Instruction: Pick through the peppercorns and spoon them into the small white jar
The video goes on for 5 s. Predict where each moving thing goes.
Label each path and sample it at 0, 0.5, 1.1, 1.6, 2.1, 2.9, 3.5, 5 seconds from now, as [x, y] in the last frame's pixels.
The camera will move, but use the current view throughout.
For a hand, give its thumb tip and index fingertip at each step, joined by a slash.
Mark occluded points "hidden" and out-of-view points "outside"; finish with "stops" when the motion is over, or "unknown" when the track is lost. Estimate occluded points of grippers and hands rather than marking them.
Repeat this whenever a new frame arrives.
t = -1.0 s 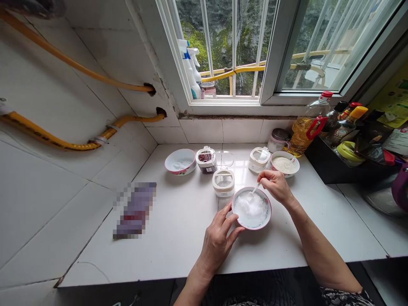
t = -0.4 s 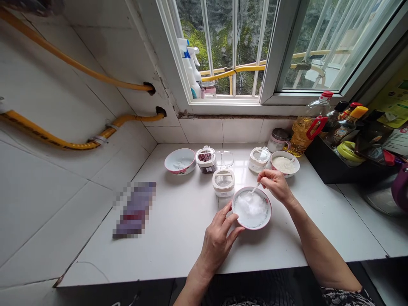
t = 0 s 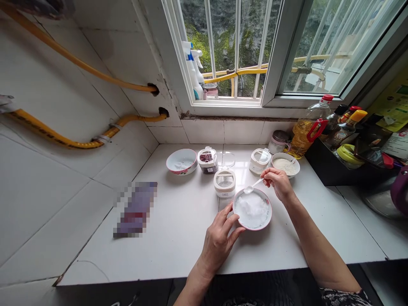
small white plastic spoon: [253, 186] [231, 182] [264, 192] [265, 191] [265, 191] [263, 188] [231, 183] [255, 187]
right hand: [265, 177]/[262, 178] [244, 184]/[235, 187] [268, 185]/[267, 190] [273, 181]/[270, 185] [270, 181]/[269, 186] [273, 177]/[270, 178] [243, 183]/[235, 185] [266, 177]/[262, 179]

